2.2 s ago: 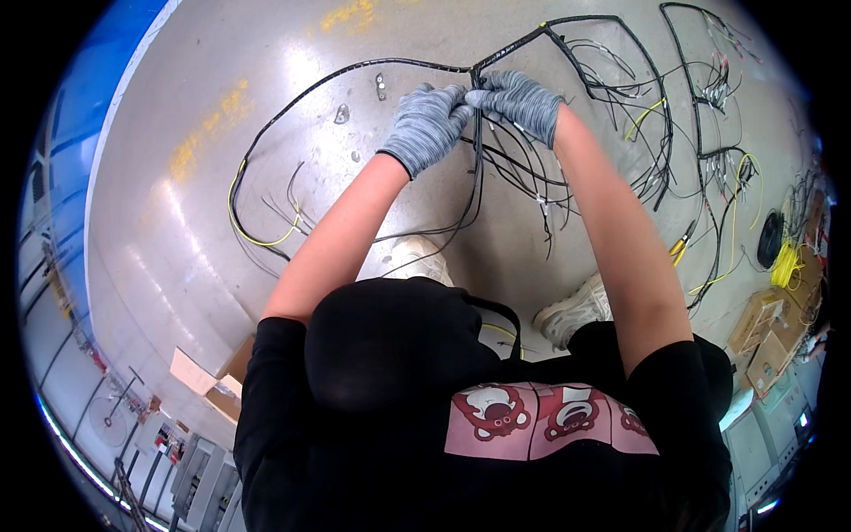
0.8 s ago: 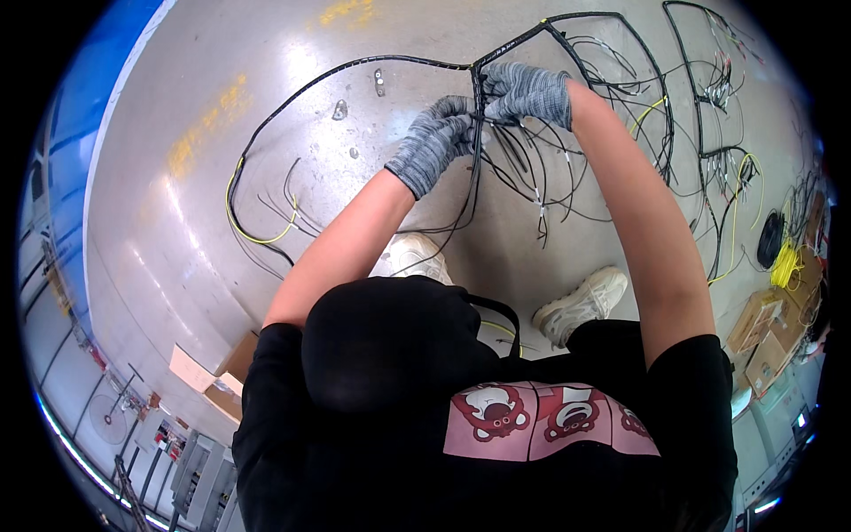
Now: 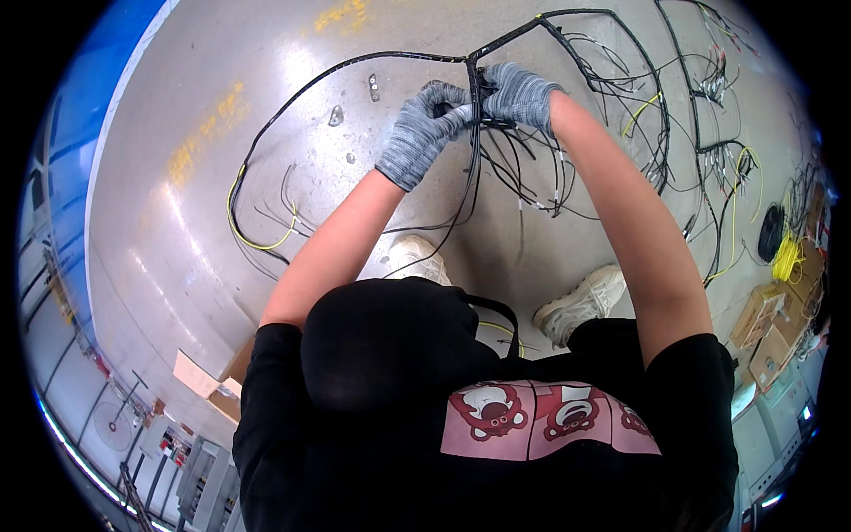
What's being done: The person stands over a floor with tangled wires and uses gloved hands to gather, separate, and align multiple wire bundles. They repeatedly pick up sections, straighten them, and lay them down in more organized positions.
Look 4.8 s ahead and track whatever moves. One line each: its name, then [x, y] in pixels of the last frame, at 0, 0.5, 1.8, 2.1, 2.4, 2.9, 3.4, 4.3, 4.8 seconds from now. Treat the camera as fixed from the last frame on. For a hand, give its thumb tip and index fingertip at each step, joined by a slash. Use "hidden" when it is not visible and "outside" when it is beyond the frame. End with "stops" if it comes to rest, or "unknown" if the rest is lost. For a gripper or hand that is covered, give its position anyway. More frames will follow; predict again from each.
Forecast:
black branched wire harness: [475, 84] [471, 89] [467, 85] [466, 82] [468, 84] [460, 90] [452, 97] [459, 90] [463, 94]
left hand: [471, 112]/[471, 103] [466, 119]/[463, 107] [454, 99]/[449, 88] [467, 109]/[465, 108] [459, 113]/[461, 104] [452, 115]/[449, 104] [455, 124]/[437, 125] [466, 121]/[468, 110] [458, 120]/[455, 113]
right hand: [472, 108]/[478, 100] [480, 120]/[475, 104] [476, 115]/[473, 106] [476, 115]/[480, 96] [479, 107]/[477, 78] [474, 122]/[475, 122] [454, 109]/[455, 120] [479, 123]/[478, 123] [469, 121]/[466, 116]

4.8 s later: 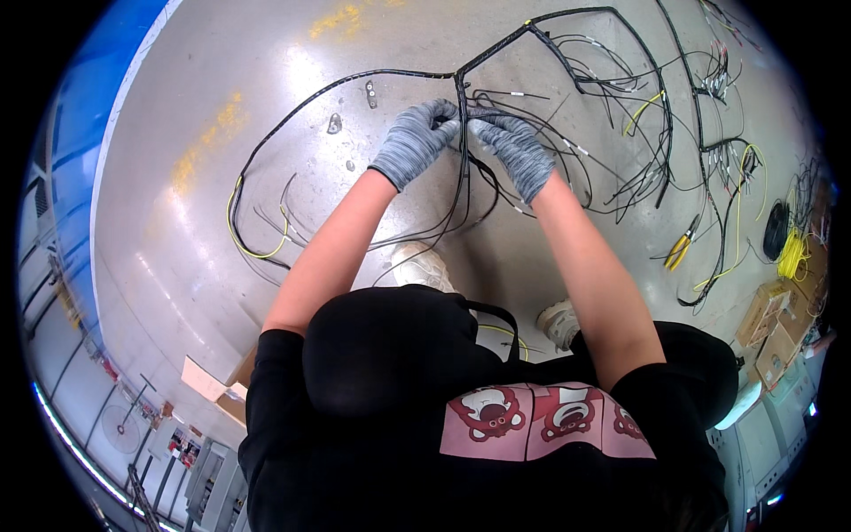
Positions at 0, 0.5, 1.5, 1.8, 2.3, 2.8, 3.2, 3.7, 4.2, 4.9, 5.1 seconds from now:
black branched wire harness: [461, 98] [462, 101] [454, 108] [451, 105] [449, 107] [453, 87] [459, 87] [456, 89] [462, 87] stops
left hand: [457, 125]/[455, 118] [465, 162]/[457, 154] [450, 136]/[452, 151] [472, 122]/[448, 130] [448, 124]/[444, 126] [452, 111]/[444, 110] [460, 107]/[454, 106] [455, 110]/[451, 111] [462, 111]/[458, 110] [468, 110]/[460, 109] [469, 113]/[462, 111]
right hand: [469, 126]/[466, 121] [459, 114]/[462, 126] [459, 136]/[457, 141] [460, 132]/[455, 139] [449, 145]/[449, 137] [499, 125]/[499, 119] [504, 100]/[506, 86] [493, 106]/[486, 95] [485, 112]/[489, 108] [484, 134]/[485, 127] [481, 122]/[475, 118]

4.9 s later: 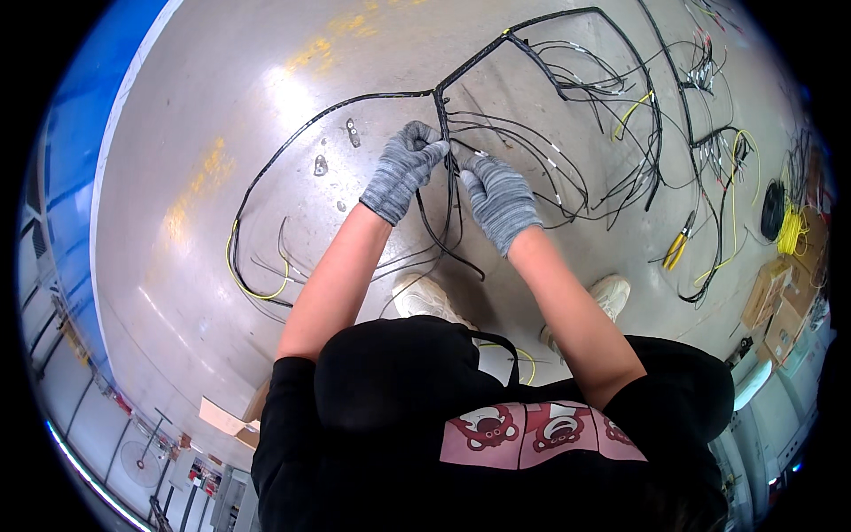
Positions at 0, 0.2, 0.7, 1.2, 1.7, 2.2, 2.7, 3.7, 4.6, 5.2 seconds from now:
black branched wire harness: [441, 113] [445, 115] [446, 122] [441, 128] [431, 128] [434, 129] [438, 136] stops
left hand: [450, 144]/[441, 144] [451, 146]/[444, 145] [450, 155]/[445, 148] [443, 161]/[433, 155] [444, 168]/[431, 171] [442, 165]/[435, 157] [447, 172]/[445, 162] [451, 176]/[455, 164] [447, 175]/[447, 158] [451, 168]/[451, 169]
right hand: [469, 167]/[469, 158] [465, 153]/[458, 149] [461, 148]/[461, 146] [451, 154]/[451, 155] [441, 150]/[443, 162] [449, 161]/[444, 163] [452, 160]/[447, 157] [454, 176]/[449, 166] [461, 188]/[461, 187] [472, 179]/[465, 170]

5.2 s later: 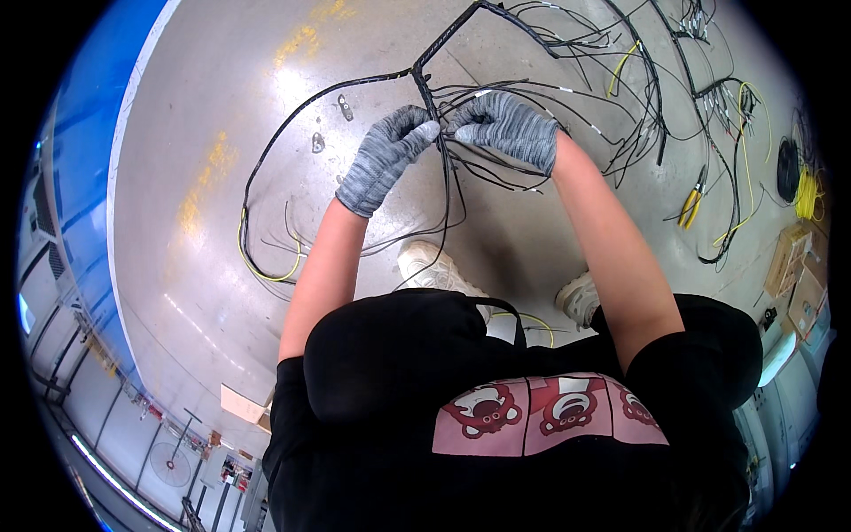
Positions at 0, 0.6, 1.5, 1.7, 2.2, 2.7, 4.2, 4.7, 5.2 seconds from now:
black branched wire harness: [425, 96] [425, 94] [415, 76] [413, 83] stops
left hand: [436, 125]/[438, 128] [433, 123]/[431, 127] [419, 102]/[418, 109] [420, 105]/[419, 113] [423, 110]/[425, 112] [422, 109]/[425, 112] [423, 109]/[427, 114] [433, 117]/[426, 113] [429, 119]/[426, 112]
right hand: [461, 136]/[453, 128] [464, 127]/[464, 119] [484, 131]/[475, 119] [483, 144]/[479, 133] [439, 114]/[441, 106] [441, 111]/[444, 105] [446, 118]/[455, 117] [440, 99]/[441, 92] [444, 105]/[444, 100]

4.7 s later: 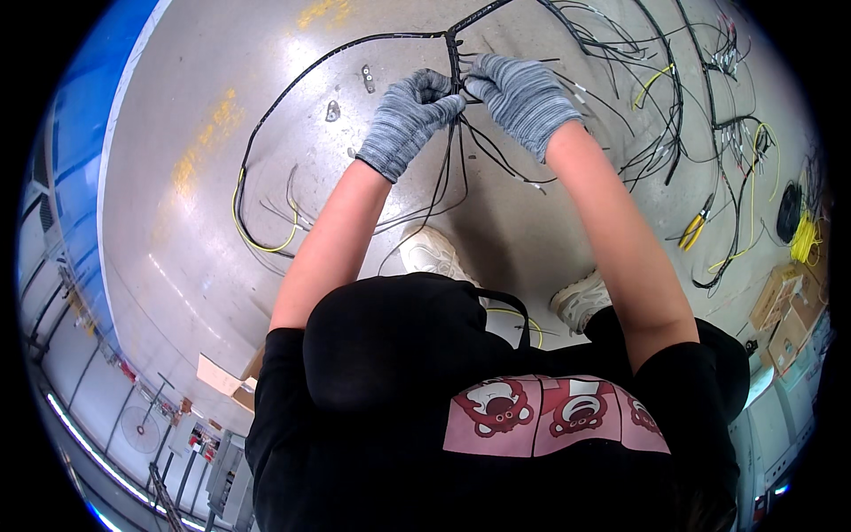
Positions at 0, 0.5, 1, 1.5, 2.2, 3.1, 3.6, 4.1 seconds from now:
black branched wire harness: [453, 63] [450, 64] [451, 69] [443, 79] [442, 85] [439, 95] [440, 102] [437, 106]
left hand: [461, 100]/[453, 95] [457, 101]/[453, 94] [449, 106]/[447, 101] [456, 113]/[446, 114] [461, 130]/[456, 130] [449, 132]/[446, 122] [452, 142]/[452, 119] [444, 146]/[451, 132]
right hand: [472, 83]/[473, 76] [473, 90]/[473, 84] [466, 100]/[472, 89] [461, 107]/[464, 103] [459, 111]/[463, 107] [455, 119]/[459, 112] [460, 126]/[460, 119] [460, 135]/[460, 128]

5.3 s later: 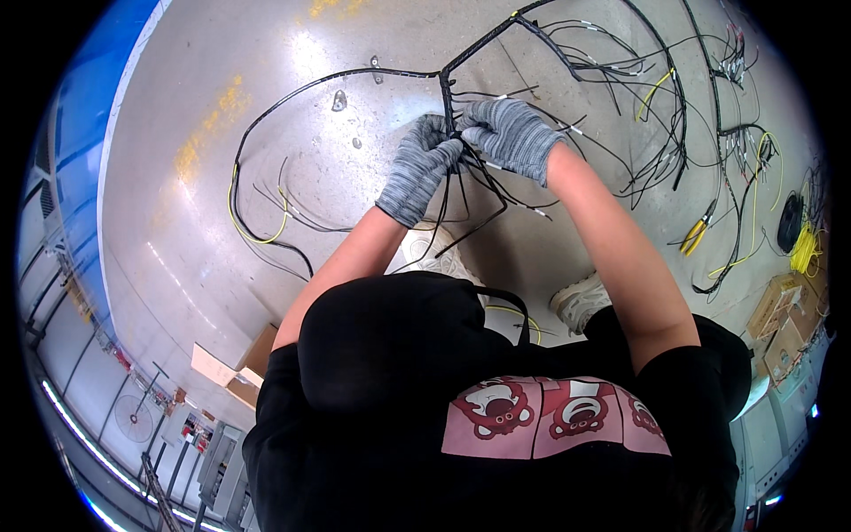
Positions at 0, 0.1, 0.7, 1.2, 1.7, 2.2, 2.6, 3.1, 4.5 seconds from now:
black branched wire harness: [447, 100] [446, 101] [448, 102] [453, 101] [449, 95] [449, 92] [449, 95] [450, 90] [466, 97]
right hand: [468, 131]/[467, 124] [468, 129]/[465, 122] [475, 134]/[473, 124] [473, 136]/[469, 131] [471, 126]/[465, 116] [477, 116]/[473, 103] [473, 140]/[478, 133] [476, 127]/[477, 114] [472, 138]/[470, 130]

